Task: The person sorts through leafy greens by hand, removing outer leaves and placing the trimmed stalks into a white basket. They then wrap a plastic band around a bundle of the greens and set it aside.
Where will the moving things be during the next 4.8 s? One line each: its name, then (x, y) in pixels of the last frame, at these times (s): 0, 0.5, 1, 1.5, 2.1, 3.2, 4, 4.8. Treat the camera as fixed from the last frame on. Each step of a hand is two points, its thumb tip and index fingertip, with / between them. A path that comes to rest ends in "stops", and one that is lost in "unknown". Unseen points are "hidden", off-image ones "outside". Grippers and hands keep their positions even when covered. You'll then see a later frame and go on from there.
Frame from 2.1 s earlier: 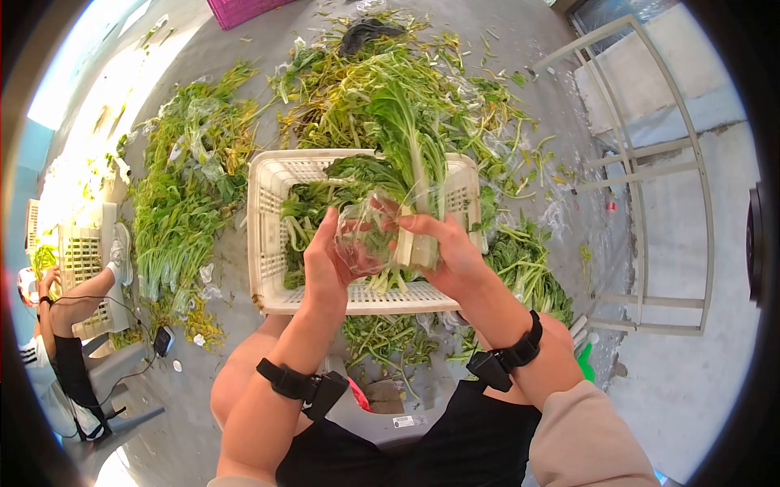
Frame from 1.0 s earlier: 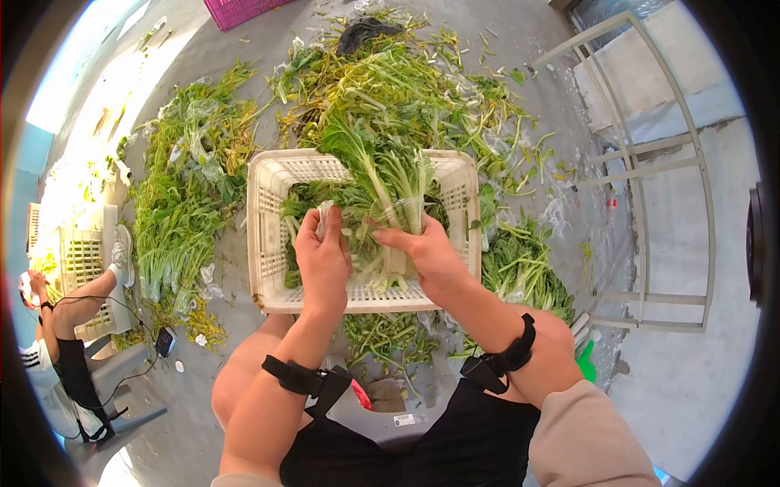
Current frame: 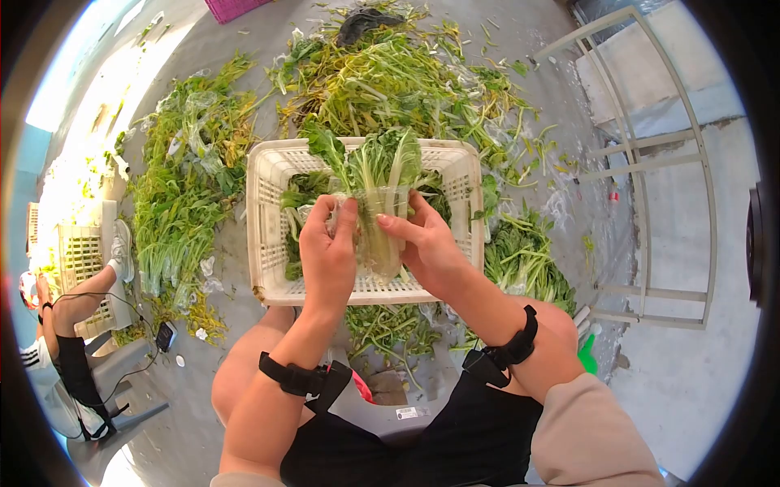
large bundle of leafy greens: (379, 189) (392, 187) (383, 180) (396, 195) (412, 190) (473, 160) (430, 179) (435, 203)
clear plastic band: (375, 209) (378, 213) (372, 213) (386, 212) (397, 207) (450, 184) (402, 208) (409, 232)
left hand: (353, 201)/(353, 213) (366, 216)/(359, 223) (353, 207)/(354, 212) (363, 213)/(361, 214) (364, 214)/(372, 225) (399, 235)/(399, 240) (399, 249)/(398, 259) (404, 243)/(392, 237)
right hand: (383, 215)/(382, 189) (373, 220)/(392, 190) (391, 215)/(380, 206) (377, 223)/(365, 215) (378, 212)/(386, 207) (428, 199)/(424, 183) (395, 214)/(389, 229) (395, 214)/(388, 217)

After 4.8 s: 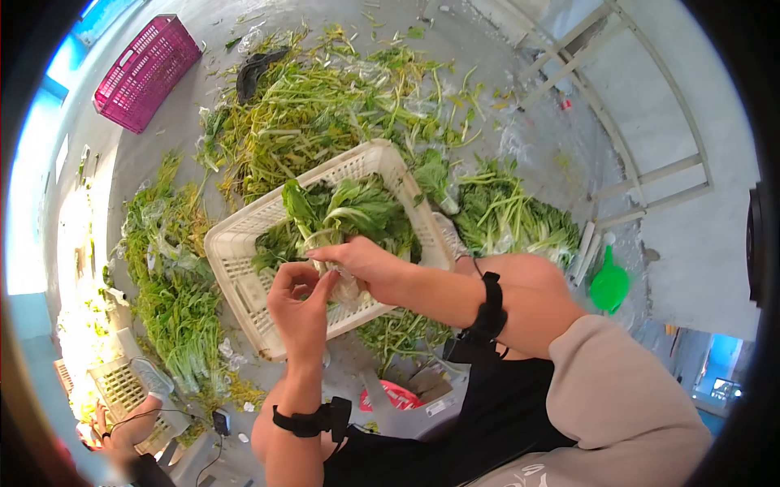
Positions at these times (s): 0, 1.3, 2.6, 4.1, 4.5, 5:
large bundle of leafy greens: (345, 223) (344, 207) (463, 40) hidden hidden hidden
clear plastic band: (331, 261) (341, 233) (493, 85) hidden hidden hidden
left hand: (330, 273)/(317, 273) (365, 264)/(344, 276) (434, 348)/(425, 330) (438, 340)/(430, 324) (396, 345)/(391, 331) (385, 340)/(376, 333)
right hand: (309, 253)/(312, 255) (329, 235)/(335, 240) (476, 99)/(478, 76) (343, 205)/(341, 195) (315, 249)/(295, 228) (306, 254)/(301, 246)

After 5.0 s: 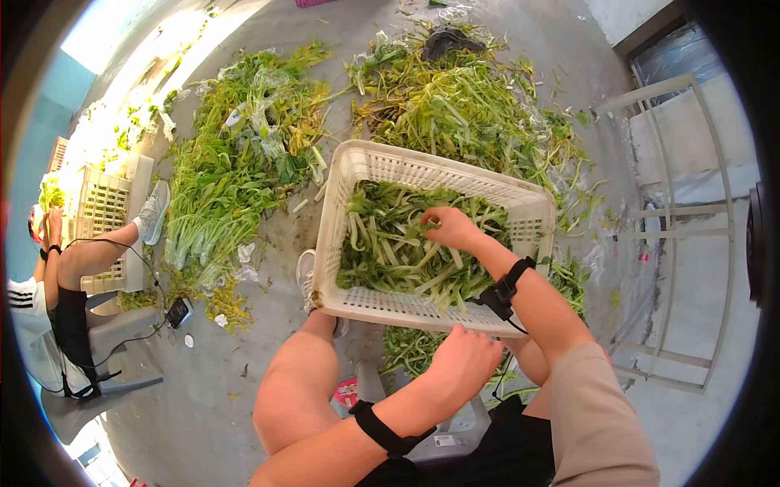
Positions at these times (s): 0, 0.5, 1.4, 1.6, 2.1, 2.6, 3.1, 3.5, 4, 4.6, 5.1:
small bunch of leafy stalks: (429, 226) (527, 198) (531, 228) (512, 229) (470, 229) (445, 216) (453, 239) (484, 244) (362, 175) (326, 190) (346, 188)
single pale stalk: hidden (491, 242) (351, 151) hidden hidden hidden hidden hidden hidden hidden hidden
left hand: (487, 363)/(481, 352) (513, 249)/(507, 245) (379, 194)/(392, 187) (494, 239)/(490, 243) (471, 229)/(468, 227) (457, 223)/(449, 221) (451, 233)/(465, 240) (476, 246)/(492, 258) (371, 177)/(382, 196) (346, 182)/(358, 196) (366, 185)/(377, 198)
right hand: (428, 235)/(425, 223) (531, 222)/(534, 193) (543, 231)/(543, 202) (527, 239)/(524, 203) (515, 237)/(515, 203) (516, 237)/(517, 201) (511, 240)/(514, 200) (507, 241)/(506, 205) (490, 273)/(487, 262) (446, 295)/(428, 290) (453, 258)/(452, 250)

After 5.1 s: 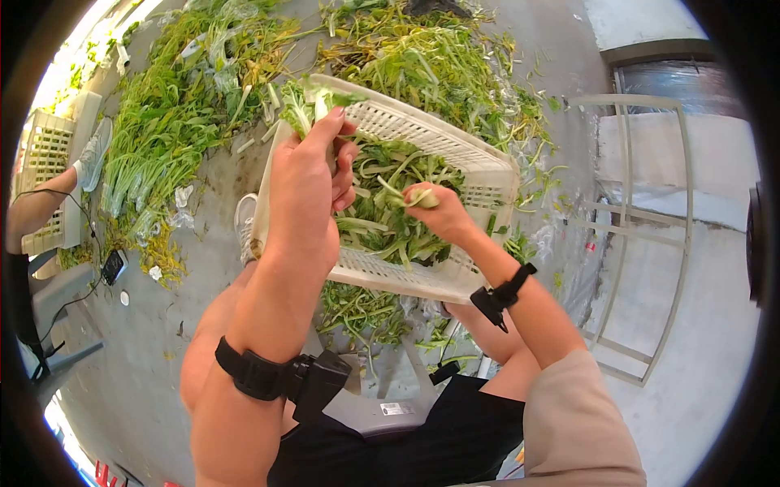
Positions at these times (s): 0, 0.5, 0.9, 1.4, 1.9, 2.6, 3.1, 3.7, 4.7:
small bunch of leafy stalks: (311, 112) (391, 149) (460, 159) (438, 147) (478, 190) (435, 177) (465, 174) (427, 145) (460, 177)
handful of white-stemmed greens: (412, 198) (503, 212) (507, 221) (532, 233) (503, 224) (494, 231) (499, 236) (523, 223) (489, 226)
left hand: (336, 112)/(346, 129) (424, 156)/(412, 173) (488, 192)/(467, 190) (454, 161)/(442, 169) (484, 197)/(479, 212) (448, 176)/(442, 200) (487, 193)/(462, 200) (462, 170)/(438, 171) (465, 195)/(463, 202)
right hand: (409, 214)/(408, 205) (510, 209)/(509, 198) (503, 217)/(492, 209) (535, 207)/(524, 211) (504, 200)/(492, 205) (487, 216)/(473, 209) (487, 228)/(472, 215) (535, 192)/(525, 195) (473, 223)/(462, 228)

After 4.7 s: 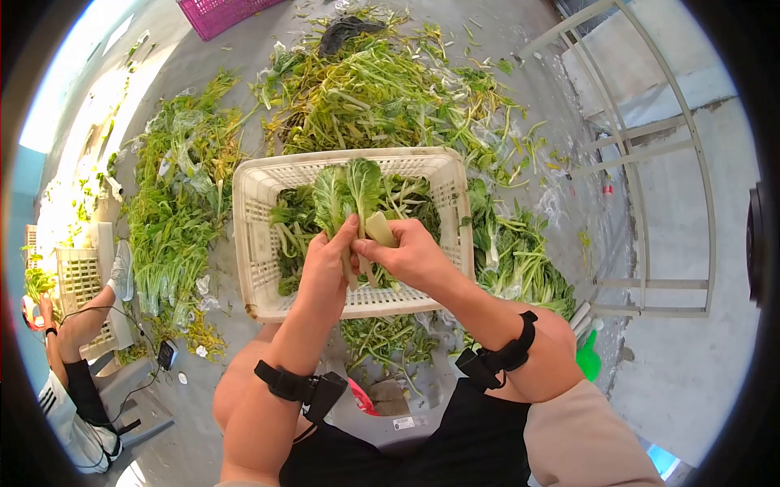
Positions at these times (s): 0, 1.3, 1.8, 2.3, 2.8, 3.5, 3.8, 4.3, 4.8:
small bunch of leafy stalks: (341, 207) (339, 213) (339, 213) (352, 216) (378, 216) (353, 218) (300, 216) (325, 233) (365, 225)
handful of white-stemmed greens: (383, 237) (396, 230) (399, 226) (431, 226) (434, 246) (394, 240) (412, 242) stops
left hand: (350, 220)/(357, 225) (340, 212)/(362, 215) (334, 212)/(358, 223) (353, 231)/(380, 231) (379, 248)/(397, 246) (352, 240)/(375, 243) (318, 228)/(338, 227) (344, 245)/(351, 250) (406, 268)/(390, 245)
right hand: (358, 243)/(359, 249) (364, 233)/(361, 227) (371, 222)/(366, 209) (400, 217)/(396, 204) (401, 256)/(399, 242) (371, 255)/(371, 254) (401, 218)/(389, 219) (397, 239)/(396, 224) (402, 231)/(404, 217)

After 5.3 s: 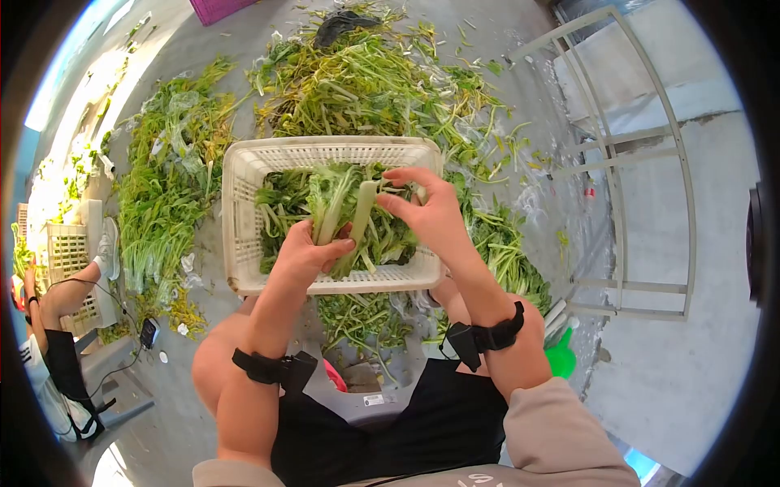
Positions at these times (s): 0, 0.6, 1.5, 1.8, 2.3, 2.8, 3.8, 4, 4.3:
small bunch of leafy stalks: (328, 205) (312, 213) (318, 213) (309, 211) (299, 211) (298, 212) (184, 210) stops
handful of white-stemmed greens: (361, 219) (401, 161) (331, 209) hidden hidden hidden hidden hidden hidden
left hand: (353, 240)/(347, 226) (298, 206)/(338, 217) (306, 210)/(335, 218) (318, 212)/(338, 220) (311, 211)/(326, 214) (317, 217)/(325, 222) (188, 203)/(206, 207) (186, 209)/(203, 212) (190, 210)/(205, 213)
right hand: (384, 193)/(391, 179) (437, 166)/(438, 159) (340, 238)/(351, 230) (331, 255)/(336, 247) (374, 202)/(355, 214) (380, 217)/(385, 214) (358, 215)/(356, 217) (336, 215)/(342, 209) (364, 259)/(377, 253)

